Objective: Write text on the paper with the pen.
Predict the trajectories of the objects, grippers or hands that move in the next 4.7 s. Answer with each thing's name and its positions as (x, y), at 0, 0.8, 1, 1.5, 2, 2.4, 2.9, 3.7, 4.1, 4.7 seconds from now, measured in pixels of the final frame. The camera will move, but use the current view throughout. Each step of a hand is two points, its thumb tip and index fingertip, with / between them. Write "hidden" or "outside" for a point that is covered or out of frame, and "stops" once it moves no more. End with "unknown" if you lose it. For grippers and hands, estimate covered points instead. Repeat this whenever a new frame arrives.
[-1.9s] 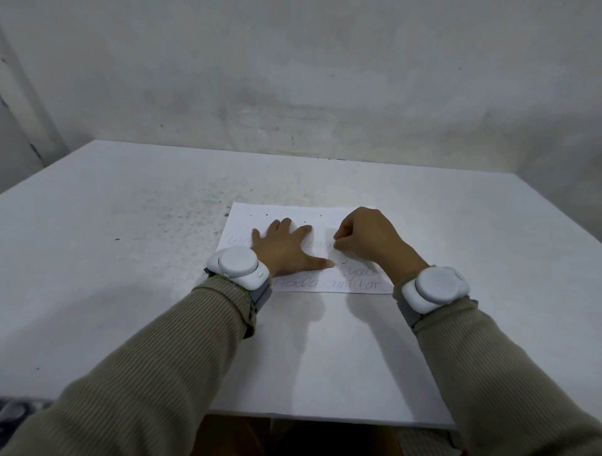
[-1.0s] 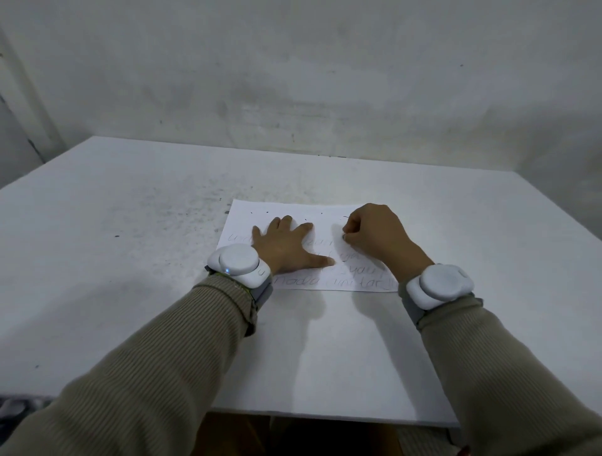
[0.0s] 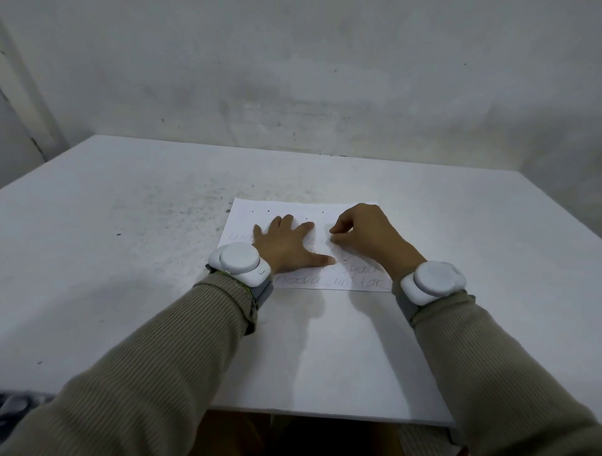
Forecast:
small white eraser: (331, 234) (331, 232) (325, 241) (326, 238) (326, 231) (328, 229) (327, 238) (319, 239) (319, 239) (321, 232)
right hand: (337, 236)/(334, 236) (335, 234)/(335, 233) (332, 242)/(329, 242) (332, 239)/(330, 240) (331, 232)/(330, 232) (333, 230)/(333, 232) (333, 238)/(329, 239) (326, 240)/(322, 241) (324, 240)/(323, 242) (325, 233)/(324, 235)

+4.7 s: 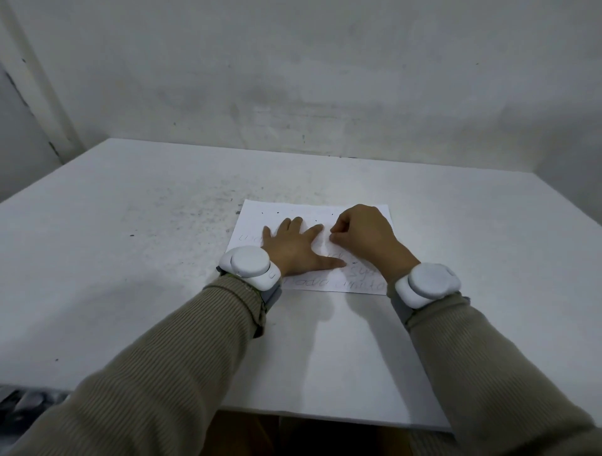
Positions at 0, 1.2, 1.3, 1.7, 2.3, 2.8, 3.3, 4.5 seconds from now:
small white eraser: (331, 234) (328, 231) (326, 232) (326, 232) (351, 241) (350, 241) (350, 241) (320, 235)
left hand: (344, 260)/(321, 223) (344, 260)/(322, 222) (343, 260)/(322, 222) (343, 260)/(322, 222) (344, 260)/(319, 224) (325, 259)/(300, 239) (296, 261)/(263, 215) (295, 260)/(261, 214)
right hand: (335, 236)/(334, 237) (332, 234)/(335, 240) (330, 233)/(332, 238) (331, 232)/(330, 237) (354, 244)/(358, 245) (352, 245)/(354, 244) (353, 243)/(353, 243) (326, 236)/(323, 237)

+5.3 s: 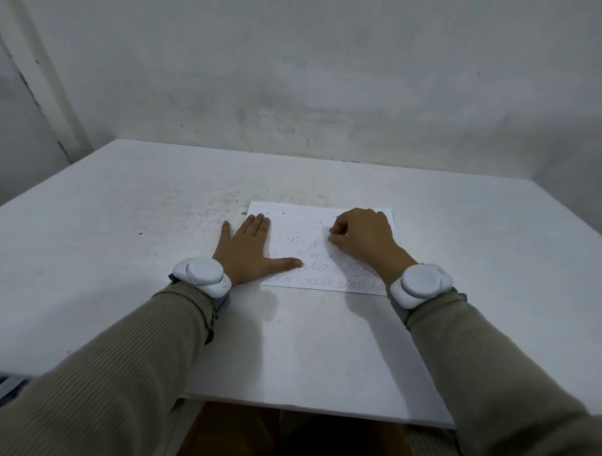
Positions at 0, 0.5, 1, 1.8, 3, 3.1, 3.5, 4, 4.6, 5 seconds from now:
small white eraser: (331, 234) (330, 233) (321, 241) (318, 241) (329, 236) (328, 236) (327, 236) (309, 243) (317, 234) (317, 236)
right hand: (335, 233)/(334, 236) (336, 232)/(332, 234) (330, 241)/(325, 244) (327, 241)/(326, 244) (333, 237)/(329, 232) (332, 236)/(327, 232) (329, 238)/(327, 232) (317, 245)/(318, 247) (323, 237)/(324, 240) (322, 237)/(321, 240)

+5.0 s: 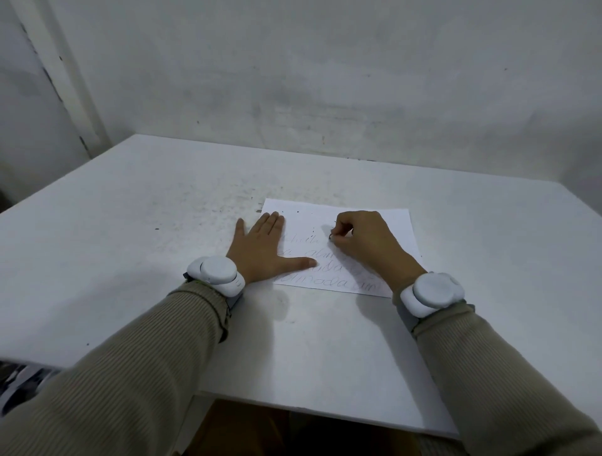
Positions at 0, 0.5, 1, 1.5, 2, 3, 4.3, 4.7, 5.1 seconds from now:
small white eraser: (332, 236) (340, 232) (336, 236) (325, 245) (331, 242) (321, 231) (317, 231) stops
right hand: (338, 237)/(337, 240) (347, 233)/(345, 237) (342, 237)/(340, 240) (334, 247)/(333, 250) (339, 244)/(340, 246) (328, 233)/(325, 234) (325, 231)/(320, 232) stops

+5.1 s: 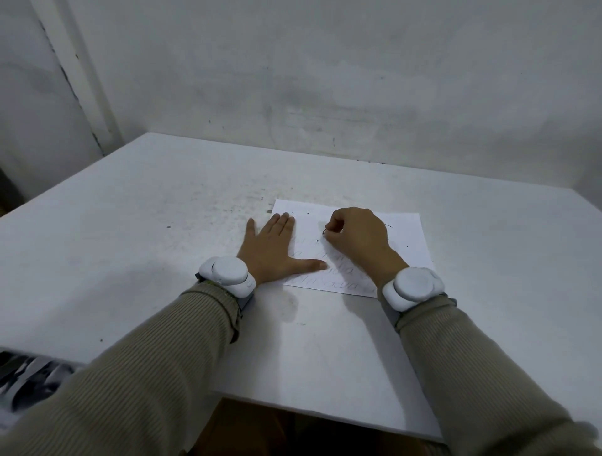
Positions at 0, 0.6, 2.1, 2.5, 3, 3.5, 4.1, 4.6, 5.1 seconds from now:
small white eraser: (325, 231) (318, 240) (319, 234) (315, 240) (319, 230) (316, 230) (314, 243) (321, 244) (328, 240)
right hand: (333, 232)/(329, 233) (326, 241)/(321, 243) (323, 236)/(322, 237) (319, 239)/(320, 240) (324, 232)/(327, 237) (324, 231)/(323, 236) (321, 243)/(320, 246) (326, 242)/(327, 246) (332, 240)/(335, 243)

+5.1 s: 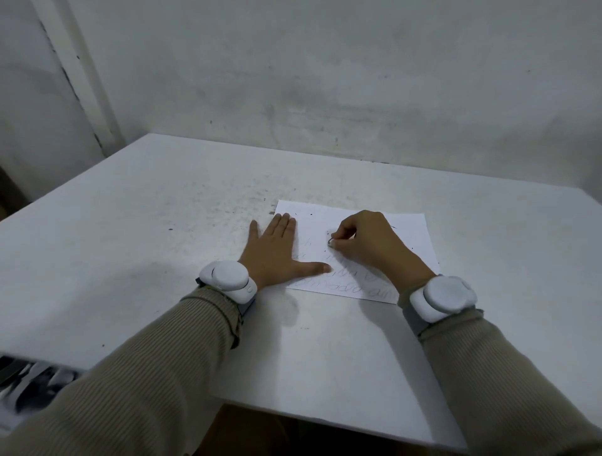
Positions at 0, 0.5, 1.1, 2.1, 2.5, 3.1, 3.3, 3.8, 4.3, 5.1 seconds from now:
small white eraser: (331, 242) (334, 237) (330, 234) (320, 232) (322, 232) (304, 242) (311, 229) (307, 230) (302, 239) (301, 232)
left hand: (328, 267)/(291, 216) (324, 267)/(291, 214) (298, 259)/(279, 211) stops
right hand: (335, 242)/(338, 244) (338, 238)/(339, 240) (336, 234)/(334, 237) (326, 234)/(327, 237) (329, 233)/(328, 236) (312, 244)/(311, 246) (317, 232)/(316, 235) (314, 231)/(311, 234) (309, 239)/(309, 243) (307, 234)/(307, 238)

